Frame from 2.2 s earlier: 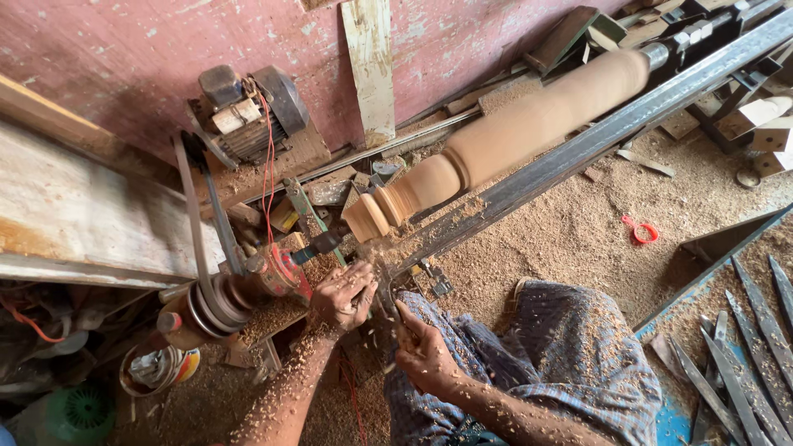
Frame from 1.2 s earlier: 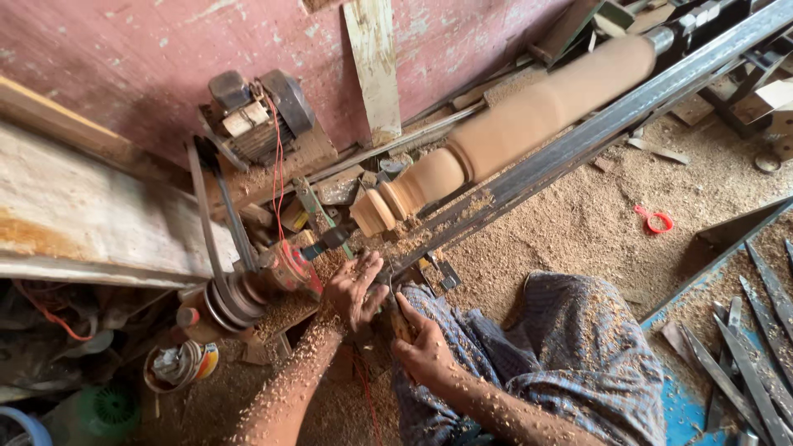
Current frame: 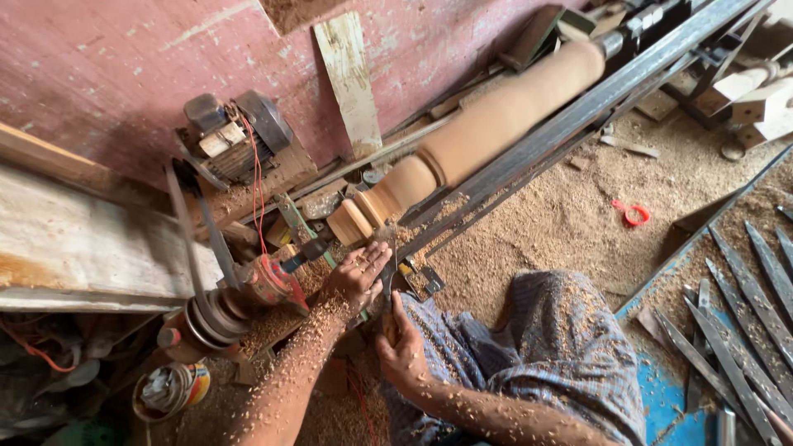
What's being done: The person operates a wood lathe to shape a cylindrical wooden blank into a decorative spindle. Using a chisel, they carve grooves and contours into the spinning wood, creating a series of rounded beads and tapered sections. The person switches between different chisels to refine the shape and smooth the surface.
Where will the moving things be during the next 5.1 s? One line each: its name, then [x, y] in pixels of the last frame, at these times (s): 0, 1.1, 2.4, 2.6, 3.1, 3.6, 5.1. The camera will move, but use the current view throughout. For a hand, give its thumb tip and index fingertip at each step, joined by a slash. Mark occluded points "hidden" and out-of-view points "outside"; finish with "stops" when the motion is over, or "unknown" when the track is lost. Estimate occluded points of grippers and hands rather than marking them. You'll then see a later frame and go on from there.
wide chisel with wooden handle: [388, 287] [676, 383] [702, 413] [702, 413] [702, 413] hidden hidden
flat steel turning chisel: hidden hidden [744, 328] [752, 315] hidden hidden [417, 272]
left hand: [380, 281]/[386, 250] [456, 327]/[473, 310] [474, 325]/[467, 307] [472, 322]/[465, 304] [511, 279]/[498, 266] [505, 221]/[491, 215] [382, 271]/[400, 249]
right hand: [387, 342]/[398, 292] [648, 417]/[658, 422] [761, 338]/outside [753, 321]/[778, 318] [638, 315]/[655, 297] [546, 309]/[532, 283] [434, 292]/[428, 268]

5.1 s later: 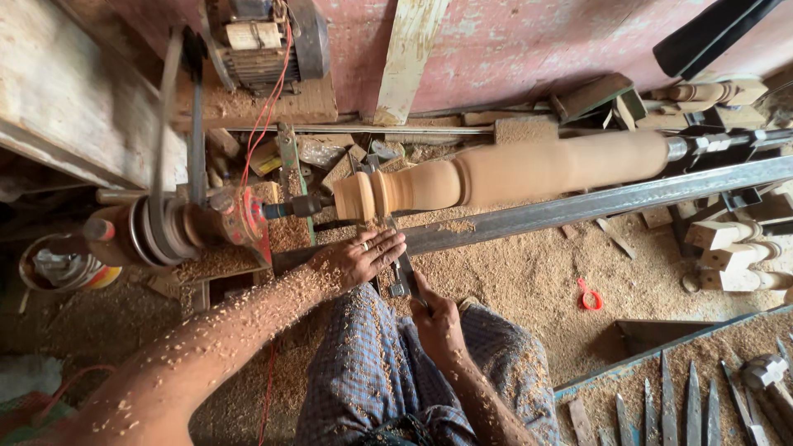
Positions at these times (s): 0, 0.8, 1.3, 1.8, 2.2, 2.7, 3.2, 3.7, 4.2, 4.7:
left hand: [372, 256]/[402, 244] [376, 266]/[400, 239] [371, 265]/[395, 236] [302, 266]/[379, 225] [299, 280]/[367, 281] [379, 256]/[407, 236] [325, 261]/[389, 223] [308, 262]/[385, 217] [305, 271]/[377, 225] [370, 247]/[404, 226]

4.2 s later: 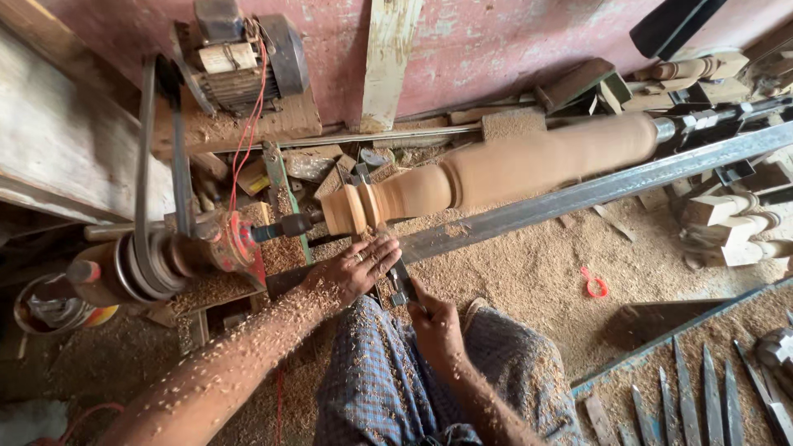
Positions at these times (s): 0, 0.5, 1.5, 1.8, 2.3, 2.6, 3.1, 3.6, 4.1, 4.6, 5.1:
left hand: [297, 295]/[366, 241] [362, 263]/[394, 239] [377, 260]/[399, 237] [371, 282]/[396, 245] [376, 269]/[395, 240] [378, 264]/[394, 239] [375, 264]/[389, 235] [374, 258]/[396, 240] [374, 268]/[393, 246] [376, 258]/[396, 238] [373, 262]/[395, 238]
right hand: [414, 308]/[413, 284] [413, 303]/[403, 296] [393, 300]/[403, 274] [410, 303]/[409, 275] [408, 304]/[409, 276] [397, 302]/[400, 280] [412, 297]/[410, 272] [413, 298]/[413, 277] [409, 301]/[409, 275] stops

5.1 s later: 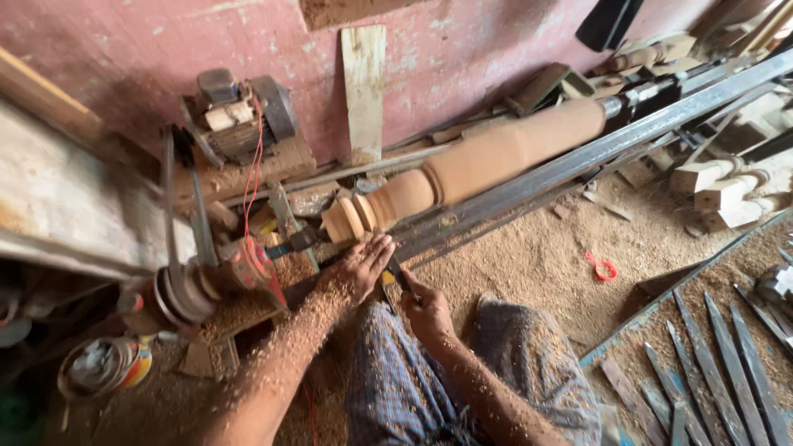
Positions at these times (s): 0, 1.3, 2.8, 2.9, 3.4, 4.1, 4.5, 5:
flat steel turning chisel: [396, 271] [411, 275] [414, 268] [413, 269] [412, 265] [408, 271] [392, 276] [400, 274]
right hand: [408, 301]/[406, 278] [428, 294]/[419, 273] [434, 290]/[422, 272] [435, 291]/[424, 272] [433, 290]/[421, 271] [424, 296]/[417, 274] [392, 308]/[397, 285] [409, 308]/[410, 285]

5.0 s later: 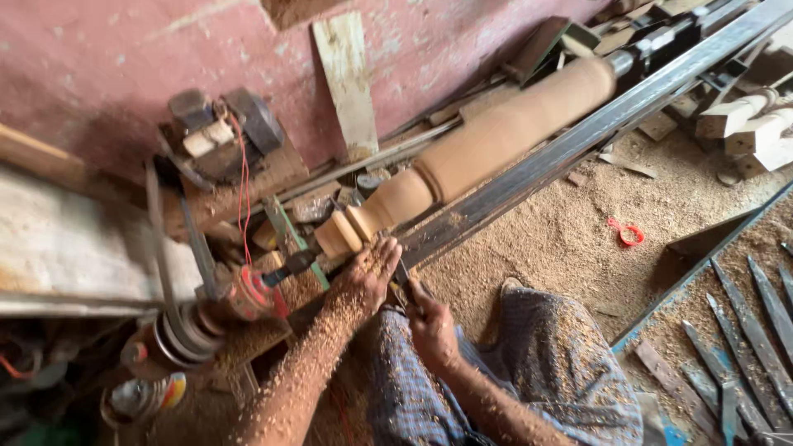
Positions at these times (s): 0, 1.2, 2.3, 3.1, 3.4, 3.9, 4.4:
flat steel turning chisel: [401, 275] [414, 275] [420, 272] [418, 274] [424, 276] [430, 267] [411, 273]
left hand: [381, 270]/[397, 246] [382, 270]/[400, 244] [387, 265]/[406, 245] [391, 268]/[400, 240] [373, 253]/[394, 235] [361, 249]/[386, 235] [353, 247]/[385, 232]
right hand: [414, 310]/[413, 284] [428, 302]/[424, 279] [435, 303]/[429, 275] [424, 312]/[425, 280] [435, 308]/[432, 280] [451, 290]/[439, 265] [415, 305]/[416, 276]

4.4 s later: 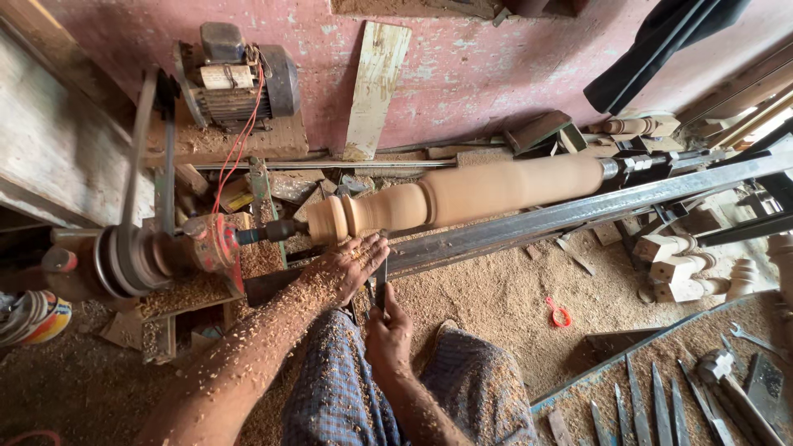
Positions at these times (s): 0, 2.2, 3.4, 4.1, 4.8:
flat steel turning chisel: [380, 280] [396, 267] [371, 285] [365, 287] [372, 282]
left hand: [334, 236]/[368, 233] [356, 272]/[363, 244] [355, 271]/[372, 246] [363, 274]/[381, 247] [364, 266]/[381, 244]
right hand: [376, 312]/[385, 284] [418, 289]/[403, 266] [371, 317]/[379, 289] [359, 312]/[373, 287] [370, 314]/[378, 289]

